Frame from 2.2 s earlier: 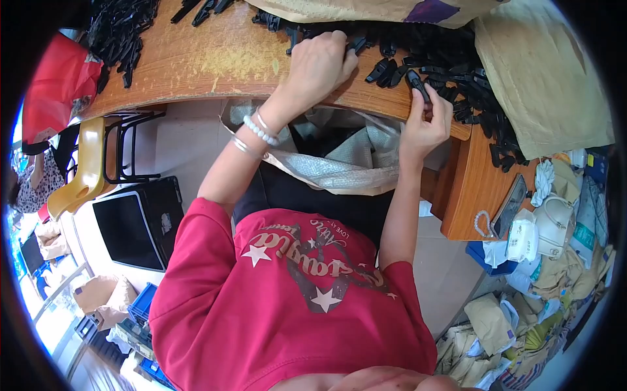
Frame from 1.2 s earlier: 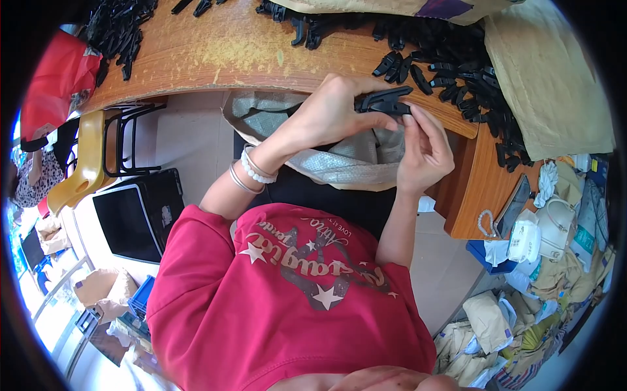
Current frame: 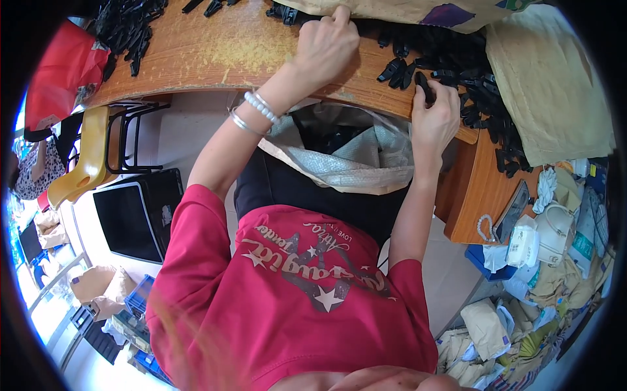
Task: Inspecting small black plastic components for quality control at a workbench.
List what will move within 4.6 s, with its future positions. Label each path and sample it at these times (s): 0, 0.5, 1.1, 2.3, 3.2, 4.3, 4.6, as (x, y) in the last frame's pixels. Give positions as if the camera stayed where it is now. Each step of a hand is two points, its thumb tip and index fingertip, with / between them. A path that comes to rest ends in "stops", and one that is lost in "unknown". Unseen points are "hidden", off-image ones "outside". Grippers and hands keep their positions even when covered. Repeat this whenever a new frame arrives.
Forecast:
curved black plastic clip half: (424, 88) (406, 101) (376, 107) hidden hidden hidden hidden
long black plastic clip half: hidden (362, 76) (383, 97) hidden hidden hidden hidden
long black plastic clip half: hidden (309, 36) (309, 36) (304, 47) (358, 98) hidden hidden
curved black plastic clip half: hidden hidden hidden (384, 90) (355, 108) hidden hidden
long black plastic clip half: hidden (324, 41) (324, 41) (324, 41) (324, 41) (345, 72) (356, 77)
curved black plastic clip half: hidden hidden hidden (395, 63) (395, 63) (406, 84) (392, 87)
left hand: (344, 40)/(340, 31) (353, 68)/(362, 68) (370, 118)/(378, 95) (298, 58)/(297, 53) (352, 121)/(358, 95) (342, 76)/(346, 74) (352, 81)/(364, 75)
right hand: (423, 86)/(433, 81) (413, 106)/(411, 92) (380, 115)/(392, 91) (390, 100)/(391, 84) (364, 115)/(370, 85) (397, 91)/(406, 70) (393, 99)/(397, 78)

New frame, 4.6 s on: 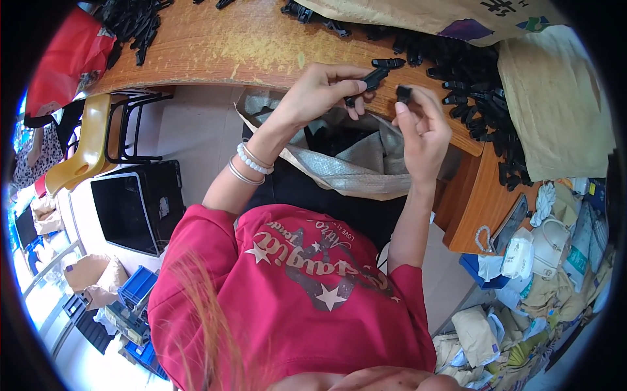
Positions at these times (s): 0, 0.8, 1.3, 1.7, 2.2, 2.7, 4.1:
curved black plastic clip half: (404, 95) (370, 100) hidden hidden hidden hidden hidden
curved black plastic clip half: (388, 63) (388, 63) (395, 74) (397, 78) (381, 97) (378, 106) hidden
long black plastic clip half: hidden hidden hidden (343, 44) (377, 83) (379, 97) hidden
left hand: (362, 85)/(374, 79) (371, 106)/(381, 87) (352, 26)/(329, 36) (345, 68)/(325, 65) (369, 91)/(370, 89) (371, 118)/(380, 94) (374, 68)/(373, 62)
right hand: (403, 106)/(408, 86) (383, 104)/(389, 89) (385, 72)/(399, 58) (396, 84)/(402, 73) (389, 105)/(389, 90) (382, 110)/(393, 90) (435, 98)/(441, 86)

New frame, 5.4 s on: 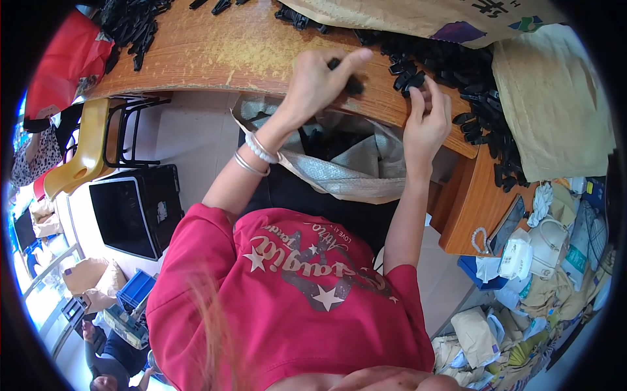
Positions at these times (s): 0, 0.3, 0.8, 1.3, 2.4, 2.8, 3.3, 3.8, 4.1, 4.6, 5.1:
long black plastic clip half: hidden hidden (345, 53) (366, 69) (391, 97) (393, 110) hidden hidden hidden hidden hidden
curved black plastic clip half: (415, 82) (416, 84) (425, 85) (428, 83) (405, 113) (390, 119) hidden hidden hidden hidden hidden
curved black plastic clip half: hidden (395, 84) (395, 84) (395, 84) (395, 84) (395, 84) (395, 84) (398, 96) (393, 95) (393, 108) (397, 112)
long black plastic clip half: hidden hidden hidden hidden hidden hidden hidden hidden (370, 54) (394, 90) (397, 104)
left hand: (367, 71)/(358, 69) (364, 38)/(353, 33) (342, 66)/(330, 52) (362, 81)/(369, 86) (391, 118)/(379, 117) (377, 131)/(388, 109) (369, 142)/(365, 128) (378, 55)/(358, 53) (370, 64)/(353, 52) (388, 96)/(391, 81) (390, 123)/(398, 99)
right hand: (404, 92)/(411, 82) (408, 81)/(422, 68) (424, 89)/(432, 76) (438, 92)/(443, 86) (410, 121)/(411, 111) (395, 124)/(410, 101) (406, 106)/(404, 90) (399, 97)/(404, 86) (398, 103)/(404, 95) (394, 116)/(398, 102) (400, 117)/(417, 95)

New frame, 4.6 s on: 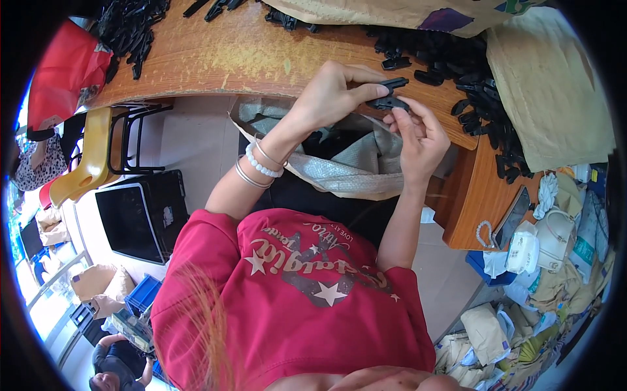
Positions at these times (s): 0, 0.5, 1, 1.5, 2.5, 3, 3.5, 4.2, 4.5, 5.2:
long black plastic clip half: (390, 85) (394, 99) hidden hidden hidden hidden hidden hidden hidden hidden
curved black plastic clip half: (396, 64) (396, 64) (422, 78) (420, 77) (370, 92) (364, 101) hidden hidden hidden hidden
long black plastic clip half: hidden hidden hidden hidden (370, 78) (366, 90) hidden hidden hidden hidden
curved black plastic clip half: hidden hidden hidden hidden hidden (394, 63) (399, 67) (348, 82) (348, 85) hidden
left hand: (384, 91)/(387, 76) (387, 119)/(394, 94) (414, 50)/(395, 54) (390, 62)/(410, 50) (373, 77)/(368, 72) (361, 111)/(365, 90) (327, 69)/(321, 62) (341, 81)/(343, 76) (344, 95)/(347, 75) (298, 24)/(287, 32)
right hand: (392, 111)/(394, 97) (397, 112)/(414, 89) (421, 83)/(427, 76) (416, 87)/(423, 72) (379, 102)/(379, 85) (379, 106)/(393, 77) (405, 77)/(407, 65) (356, 87)/(358, 73) (358, 87)/(366, 62) (400, 72)/(407, 62)

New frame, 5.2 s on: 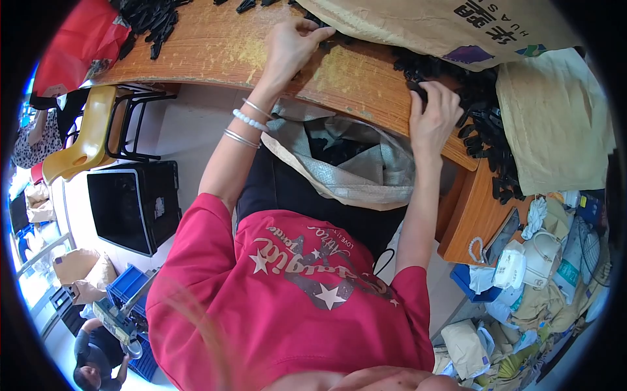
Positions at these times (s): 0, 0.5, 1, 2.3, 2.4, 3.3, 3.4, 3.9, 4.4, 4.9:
curved black plastic clip half: (417, 89) (376, 97) (378, 106) hidden hidden hidden hidden hidden hidden hidden
long black plastic clip half: hidden (372, 75) (380, 98) hidden hidden hidden hidden hidden hidden hidden
long black plastic clip half: hidden (388, 82) (388, 82) (384, 83) (406, 92) hidden hidden hidden hidden hidden
curved black plastic clip half: hidden hidden hidden hidden hidden (434, 97) (434, 98) (431, 95) (430, 103) (397, 106)
long black plastic clip half: hidden hidden hidden hidden hidden hidden hidden (360, 62) (356, 75) (395, 91)
left hand: (328, 31)/(315, 37) (365, 78)/(367, 76) (373, 116)/(380, 93) (385, 74)/(388, 77) (398, 91)/(401, 86) (338, 43)/(328, 48) (333, 40)/(326, 29) (351, 68)/(348, 57) (359, 70)/(350, 69) (388, 100)/(387, 103)
right hand: (416, 92)/(425, 83) (386, 104)/(388, 91) (384, 109)/(392, 93) (417, 110)/(416, 96) (407, 112)/(410, 98) (431, 96)/(439, 87) (426, 96)/(437, 90) (433, 99)/(440, 94) (421, 99)/(425, 95) (398, 113)/(403, 98)

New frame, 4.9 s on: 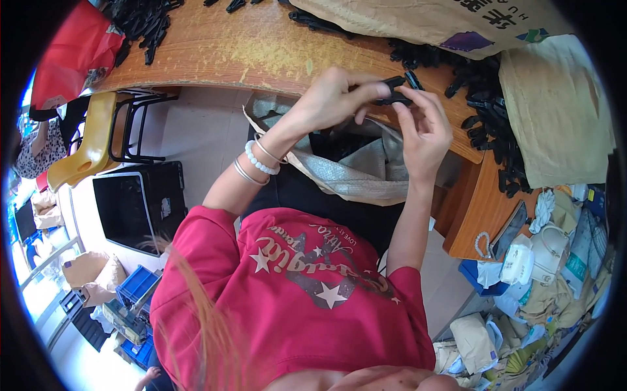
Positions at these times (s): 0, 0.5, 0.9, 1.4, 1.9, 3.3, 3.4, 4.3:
large brown paper sack: (427, 21) (427, 21) (427, 21) (427, 21) (427, 21) (427, 21) (427, 21) outside
curved black plastic clip half: (394, 99) (387, 115) hidden hidden hidden hidden hidden hidden
long black plastic clip half: (391, 83) (384, 108) hidden hidden hidden hidden hidden hidden
curved black plastic clip half: (413, 81) (413, 81) (409, 85) (407, 94) (404, 104) (386, 118) (384, 122) hidden
long black plastic clip half: hidden hidden hidden hidden (410, 88) (391, 114) (389, 118) hidden
left hand: (385, 93)/(384, 96) (377, 126)/(383, 105) (334, 39)/(338, 26) (377, 69)/(367, 66) (405, 76)/(412, 88) (377, 133)/(385, 107) (378, 137)/(385, 112) (400, 7)/(400, 14)
right hand: (395, 105)/(400, 90) (394, 121)/(395, 104) (408, 91)/(420, 84) (417, 87)/(434, 73) (423, 93)/(423, 80) (391, 126)/(401, 107) (391, 127)/(399, 111) (370, 47)/(438, 40)

